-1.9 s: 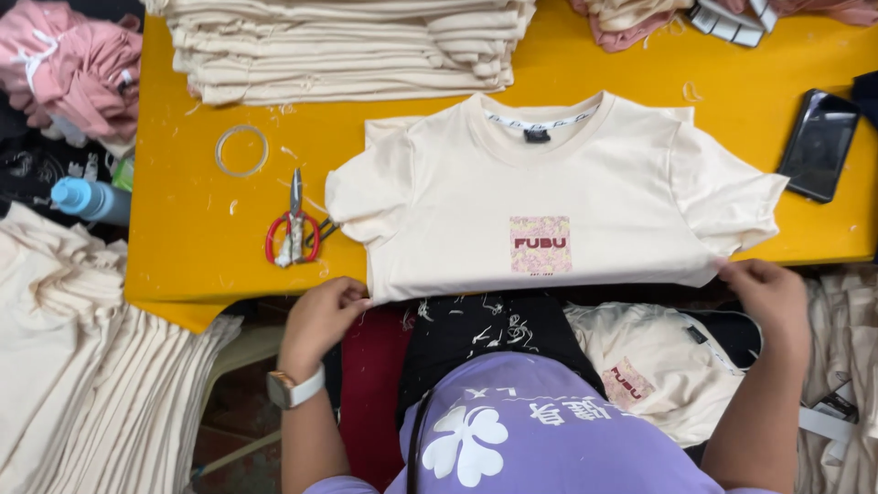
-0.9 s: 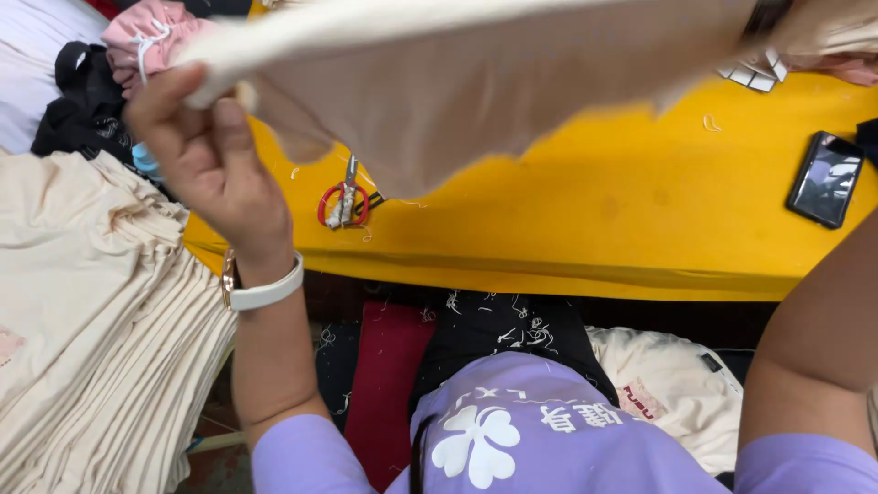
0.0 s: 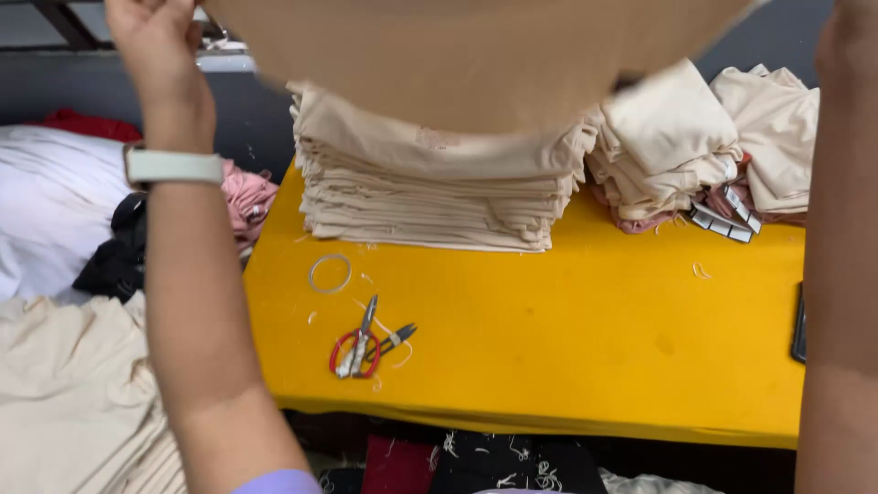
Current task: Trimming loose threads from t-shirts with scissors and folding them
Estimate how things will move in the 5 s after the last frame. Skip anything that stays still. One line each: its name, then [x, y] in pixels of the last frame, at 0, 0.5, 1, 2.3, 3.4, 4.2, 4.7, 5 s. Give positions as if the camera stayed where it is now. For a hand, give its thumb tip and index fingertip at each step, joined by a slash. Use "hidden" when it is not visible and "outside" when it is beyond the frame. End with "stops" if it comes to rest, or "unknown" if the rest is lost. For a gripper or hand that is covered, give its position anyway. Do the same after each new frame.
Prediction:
cream FUBU t-shirt: [473, 62] [444, 131] stops
cream FUBU t-shirt: [658, 486] [658, 486] outside outside outside [577, 332] [565, 320] [557, 306]
small black thread snips: [391, 342] [391, 342] [400, 327] hidden [375, 334] stops
left hand: [207, 10]/outside [297, 161]/[290, 147] [413, 338]/[396, 311] outside [693, 475]/[701, 462] [426, 411]/[433, 402] [478, 247]/[482, 242] [466, 239]/[475, 233]
right hand: [718, 22]/[707, 11] [636, 289]/[631, 285] [665, 475]/[704, 465] outside outside [739, 432]/[735, 414] [519, 256]/[519, 240] [516, 270]/[532, 229]

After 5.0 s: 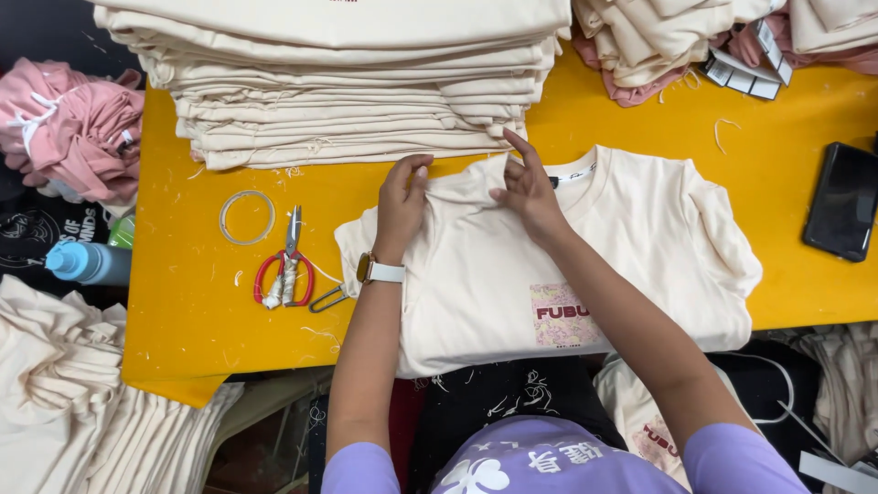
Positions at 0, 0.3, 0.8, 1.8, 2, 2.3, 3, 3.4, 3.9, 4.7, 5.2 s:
cream FUBU t-shirt: [549, 261] [549, 258] [550, 259] [547, 263] [544, 262] [552, 281] [552, 286] [548, 284] [544, 282] stops
left hand: [421, 166]/[432, 156] [434, 179]/[444, 173] [424, 188]/[429, 175] [389, 173]/[391, 170] [385, 184]/[393, 172] [373, 298]/[394, 285] [502, 340]/[501, 321] [500, 340]/[495, 320] [529, 337]/[512, 306] [453, 288]/[463, 274] [449, 285]/[453, 269]
right hand: [490, 194]/[507, 134] [510, 217]/[532, 152] [514, 224]/[539, 158] [607, 165]/[605, 144] [627, 177]/[624, 161] [707, 311]/[685, 301] [590, 302]/[587, 300] [573, 368]/[578, 368] [626, 319]/[634, 302] [683, 273]/[670, 265] [653, 274]/[658, 268]

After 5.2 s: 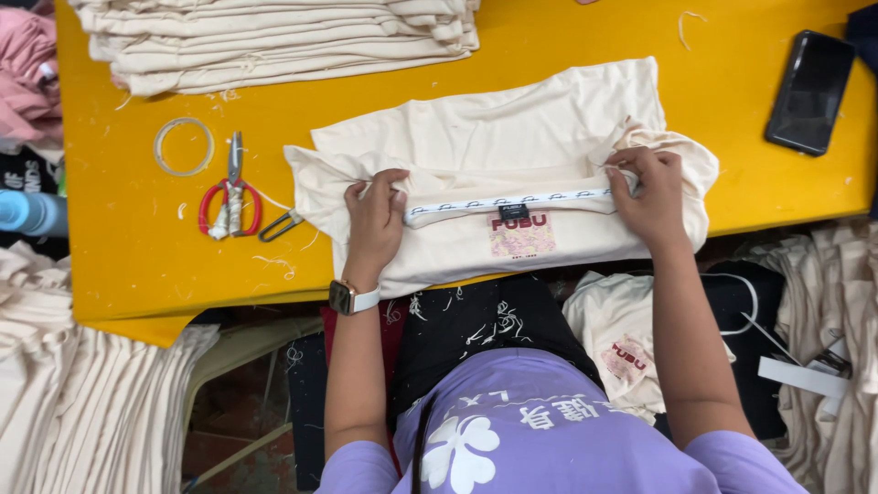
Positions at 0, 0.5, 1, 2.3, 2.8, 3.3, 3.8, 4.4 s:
small black thread snips: [281, 225] [281, 225] [265, 198] [428, 221] [440, 220] [436, 221] [435, 224] [514, 230]
left hand: [400, 192]/[404, 176] [381, 201]/[373, 185] [274, 215]/[255, 202] [428, 224]/[425, 206] [439, 224]/[437, 209] [436, 223]/[434, 209] [437, 230]/[434, 216] [532, 222]/[529, 200]
right hand: [609, 171]/[613, 163] [574, 184]/[566, 174] [439, 219]/[441, 194] [447, 227]/[448, 210] [449, 225]/[457, 220] [449, 226]/[456, 222] [449, 225]/[454, 222] [572, 200]/[579, 195]

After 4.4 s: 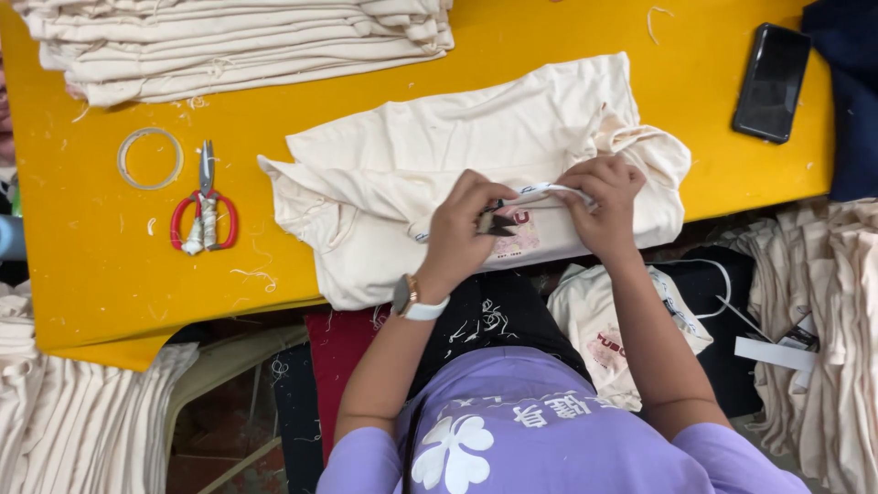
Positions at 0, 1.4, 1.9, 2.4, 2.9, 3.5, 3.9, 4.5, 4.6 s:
small black thread snips: [497, 224] [532, 196] [539, 206] [542, 200] [538, 190] [545, 203] [546, 201] [502, 172] [481, 173]
left hand: [514, 214]/[510, 192] [522, 209]/[522, 196] [538, 217]/[528, 200] [540, 212]/[527, 199] [540, 199]/[521, 197] [537, 211]/[530, 202] [539, 210]/[529, 200] [506, 183]/[493, 180] [491, 187]/[474, 173]
right hand: [551, 191]/[558, 186] [548, 217]/[555, 198] [556, 200]/[554, 200] [559, 192]/[563, 195] [550, 210]/[560, 195] stops

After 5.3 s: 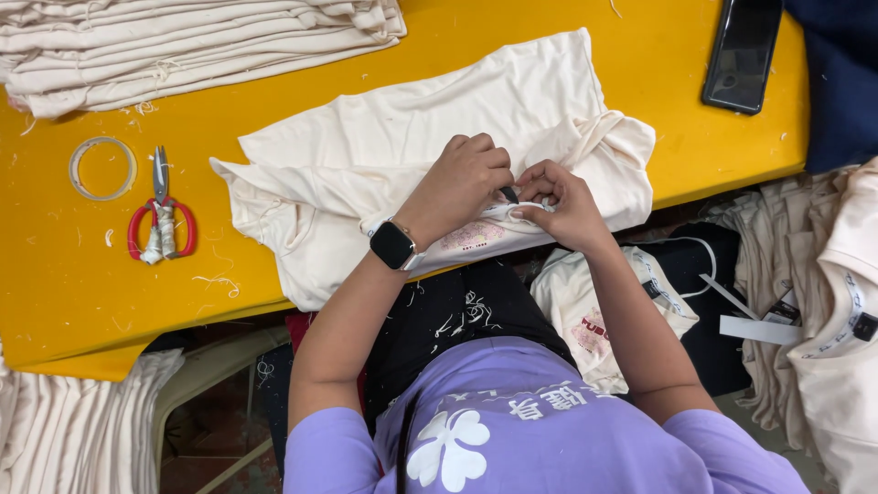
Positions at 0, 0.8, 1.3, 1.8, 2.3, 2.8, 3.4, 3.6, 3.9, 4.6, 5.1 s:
cream FUBU t-shirt: [442, 165] [442, 169] [432, 181] [443, 176] [439, 177] [440, 179] [434, 186] [430, 183] stops
small black thread snips: [506, 192] [314, 218] [194, 234] stops
left hand: [501, 197]/[503, 187] [248, 202]/[237, 191] [543, 260]/[529, 260] [420, 130]/[405, 150] [419, 129]/[406, 146] [416, 145]/[400, 137] [456, 259]/[455, 218] [441, 234]/[420, 198] [427, 240]/[414, 204] [404, 248]/[392, 211] [436, 265]/[422, 226]
right hand: [514, 216]/[518, 185] [529, 230]/[532, 216] [538, 158]/[552, 150] [517, 210]/[497, 207] [516, 220]/[494, 187] [510, 245]/[493, 191] [465, 263]/[469, 270] [483, 296]/[481, 275] [491, 241]/[489, 218] [512, 225]/[509, 232] [501, 247]/[497, 247]

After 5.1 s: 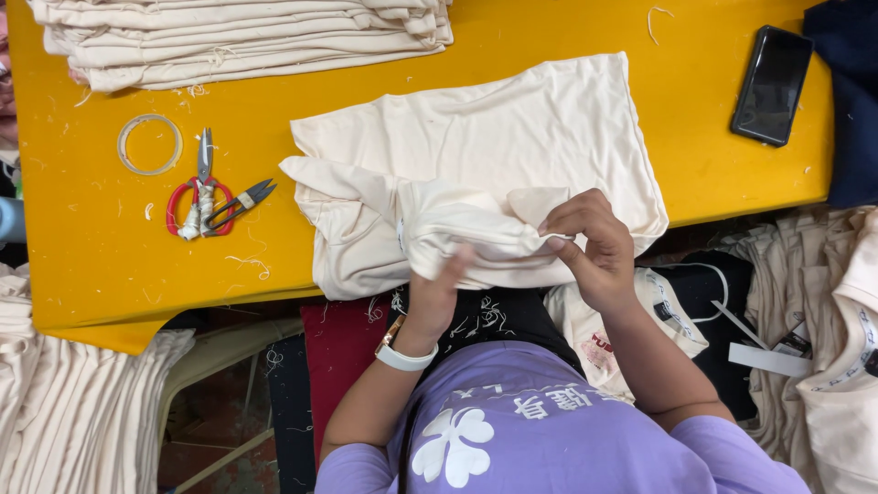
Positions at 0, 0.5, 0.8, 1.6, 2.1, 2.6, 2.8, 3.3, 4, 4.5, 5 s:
cream FUBU t-shirt: [475, 174] [474, 174] [473, 174] [479, 180] [476, 185] [470, 195] [468, 191] [490, 217] [484, 155] [480, 163] [475, 170]
left hand: [472, 256]/[460, 217] [495, 249]/[480, 209] [500, 264]/[490, 221] [516, 256]/[525, 243] [372, 210]/[379, 196] [381, 239]/[383, 228] [403, 257]/[398, 253] [239, 131]/[249, 120] [635, 139]/[592, 75] [449, 97]/[487, 106] [443, 188]/[429, 146]
right hand: [546, 238]/[541, 239] [542, 232]/[545, 246] [563, 214]/[564, 220] [468, 194]/[453, 187] [435, 204]/[411, 192] [505, 189]/[498, 189] [553, 173]/[555, 134] [776, 265]/[764, 246] [691, 68]/[697, 66] [705, 95]/[676, 32] [535, 145]/[523, 118]

